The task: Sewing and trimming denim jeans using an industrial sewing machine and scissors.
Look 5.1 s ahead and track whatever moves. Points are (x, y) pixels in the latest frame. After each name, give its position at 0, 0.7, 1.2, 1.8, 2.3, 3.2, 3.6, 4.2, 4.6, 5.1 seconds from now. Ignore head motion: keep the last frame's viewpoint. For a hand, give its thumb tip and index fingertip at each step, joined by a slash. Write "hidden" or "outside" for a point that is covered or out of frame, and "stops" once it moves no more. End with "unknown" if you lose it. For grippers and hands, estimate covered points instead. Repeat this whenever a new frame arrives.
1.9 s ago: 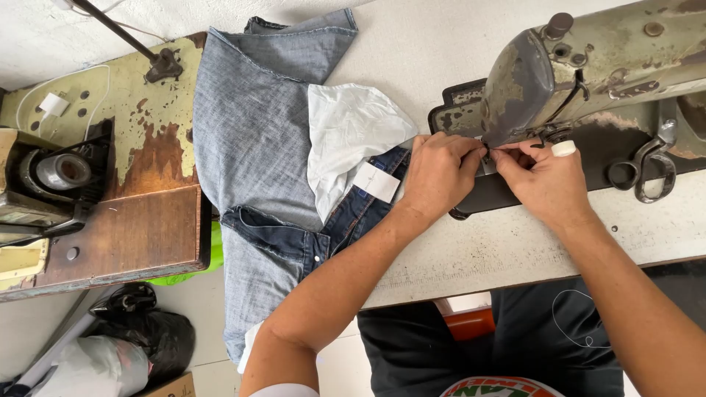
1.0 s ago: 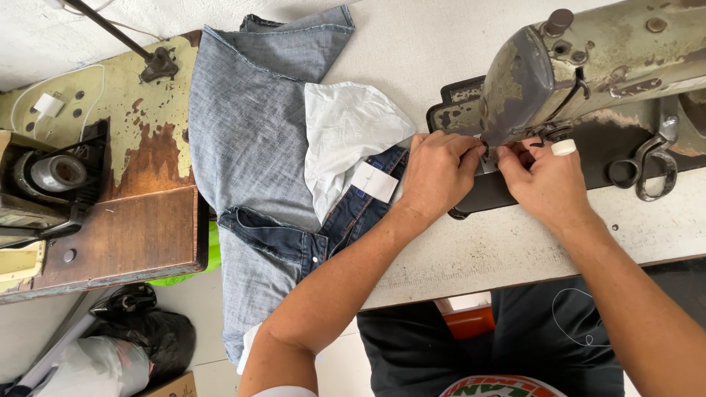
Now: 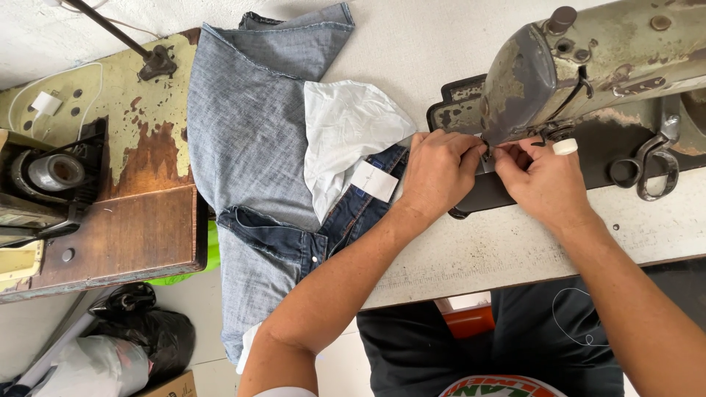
large metal scissors: (662, 141) (662, 141) (662, 141) (662, 141) (662, 141) (660, 136) (576, 276) (581, 217) (557, 246) (596, 295)
left hand: (481, 148)/(481, 152) (479, 147)/(480, 150) (479, 146)/(480, 150) (479, 152)/(481, 146) (505, 176)/(505, 181) (497, 182)/(496, 185) (499, 181)/(495, 186) (476, 161)/(478, 177) (495, 165)/(499, 162) (563, 204)/(574, 203)
right hand: (501, 153)/(504, 158) (497, 151)/(499, 151) (496, 153)/(502, 161) (507, 156)/(503, 155) (521, 180)/(514, 140) (640, 174)/(660, 132) (623, 295)/(568, 267) (594, 251)/(588, 211) (605, 272)/(544, 252) (575, 323)/(578, 264)

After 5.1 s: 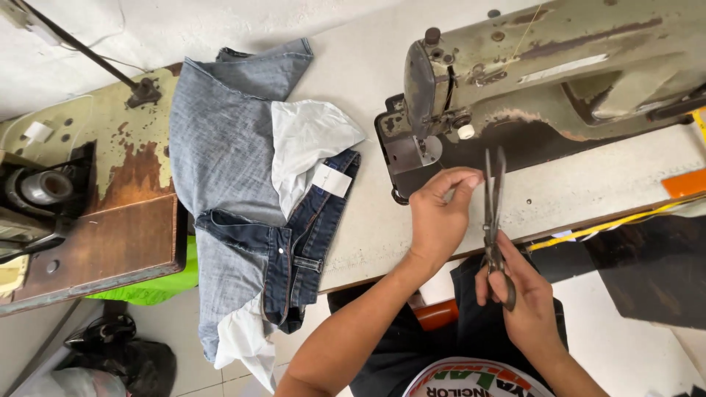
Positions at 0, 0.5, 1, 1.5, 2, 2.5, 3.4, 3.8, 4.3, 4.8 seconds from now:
large metal scissors: (491, 237) (541, 182) (569, 140) (552, 137) (595, 259) (490, 253) (554, 128) stops
left hand: (474, 179)/(482, 177) (478, 295)/(483, 304) (513, 269)/(538, 242) (438, 215)/(439, 214) (487, 180)/(488, 185) (474, 220)/(475, 225) (400, 148)/(409, 156) (402, 148)/(408, 154) stops
right hand: (493, 274)/(495, 229) (531, 211)/(537, 171) (502, 267)/(514, 286) (584, 165)/(570, 144) (622, 285)/(592, 302) (494, 274)/(496, 300) (532, 155)/(539, 138) (440, 149)/(438, 144) (432, 147)/(432, 151) (426, 149)/(425, 144)

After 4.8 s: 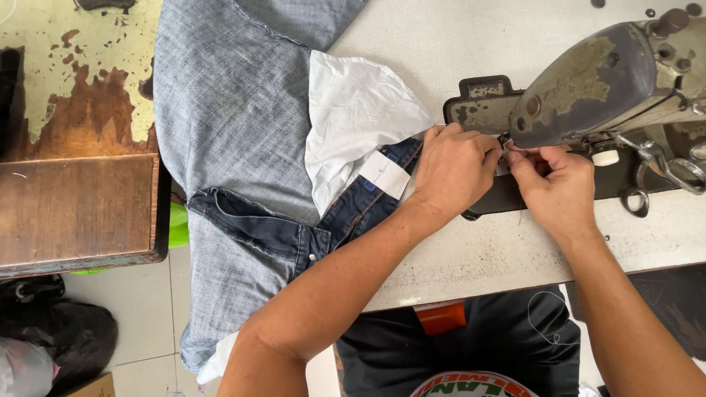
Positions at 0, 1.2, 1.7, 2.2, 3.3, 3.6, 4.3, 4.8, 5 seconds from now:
large metal scissors: (652, 157) (652, 157) (652, 157) (652, 157) (652, 157) (652, 157) (648, 165) (675, 248) (594, 292)
left hand: (496, 149)/(497, 154) (497, 148)/(498, 158) (500, 152)/(495, 163) (523, 179)/(523, 178) (557, 170)/(543, 159) (569, 241)/(560, 247) (585, 208)/(576, 213) (564, 205)/(565, 209) (568, 206)/(566, 208)
right hand: (516, 156)/(513, 150) (516, 156)/(515, 150) (515, 155)/(516, 153) (598, 203)/(610, 208) (577, 191)/(575, 177) (562, 187)/(542, 171) (672, 200)/(670, 180) outside/(671, 259) (635, 321)/(589, 345)

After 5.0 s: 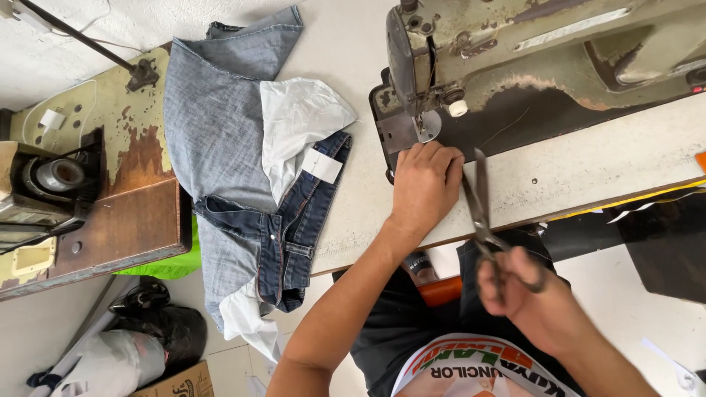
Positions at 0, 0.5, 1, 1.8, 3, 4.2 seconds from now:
large metal scissors: (483, 229) (463, 213) (473, 212) (542, 107) stops
left hand: (457, 157)/(458, 159) (454, 158)/(454, 161) (450, 156)/(450, 161) (403, 121)/(406, 125) (394, 120)/(401, 126) (401, 120)/(403, 120)
right hand: (516, 249)/(485, 278) (465, 233)/(456, 265) (476, 235)/(460, 253) (529, 143)/(543, 118) (429, 120)/(425, 121) (427, 120)/(425, 120)

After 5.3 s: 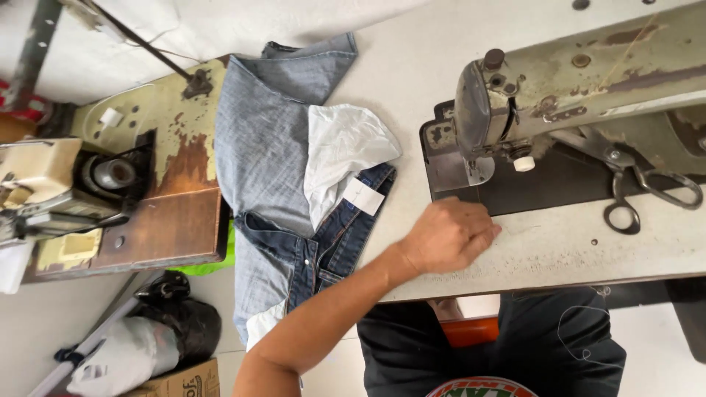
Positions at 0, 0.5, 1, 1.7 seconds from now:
left hand: (495, 227)/(483, 239) (498, 228)/(488, 246) (532, 285)/(518, 301) (494, 247)/(496, 241)

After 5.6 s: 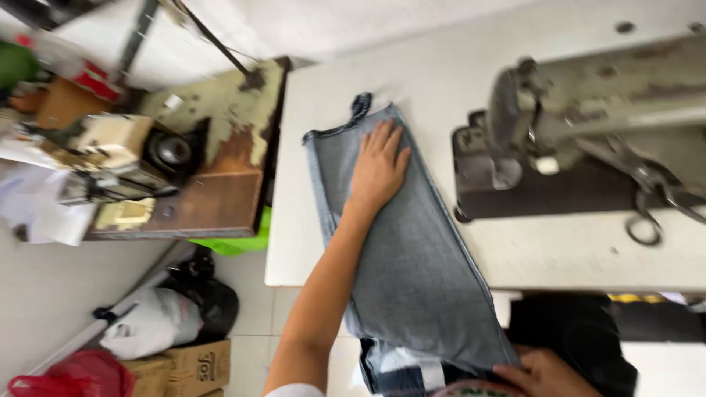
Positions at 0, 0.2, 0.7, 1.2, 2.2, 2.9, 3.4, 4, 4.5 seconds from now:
blue denim jeans: (406, 259) (413, 306) (449, 305) (444, 277) (451, 258) (455, 263) (457, 267) stops
left hand: (407, 151)/(400, 129) (445, 231)/(435, 198) (487, 261)/(476, 217) (509, 261)/(526, 246) (473, 192)/(482, 188) (487, 203)/(479, 197) (486, 193)/(479, 198) (494, 195)/(490, 194) (499, 191)/(489, 191)
right hand: (494, 370)/(493, 384) (520, 387)/(511, 351) (512, 248)/(521, 221) (521, 251)/(519, 222) (510, 237)/(512, 208) (508, 210)/(517, 178) (510, 199)/(517, 199) stops

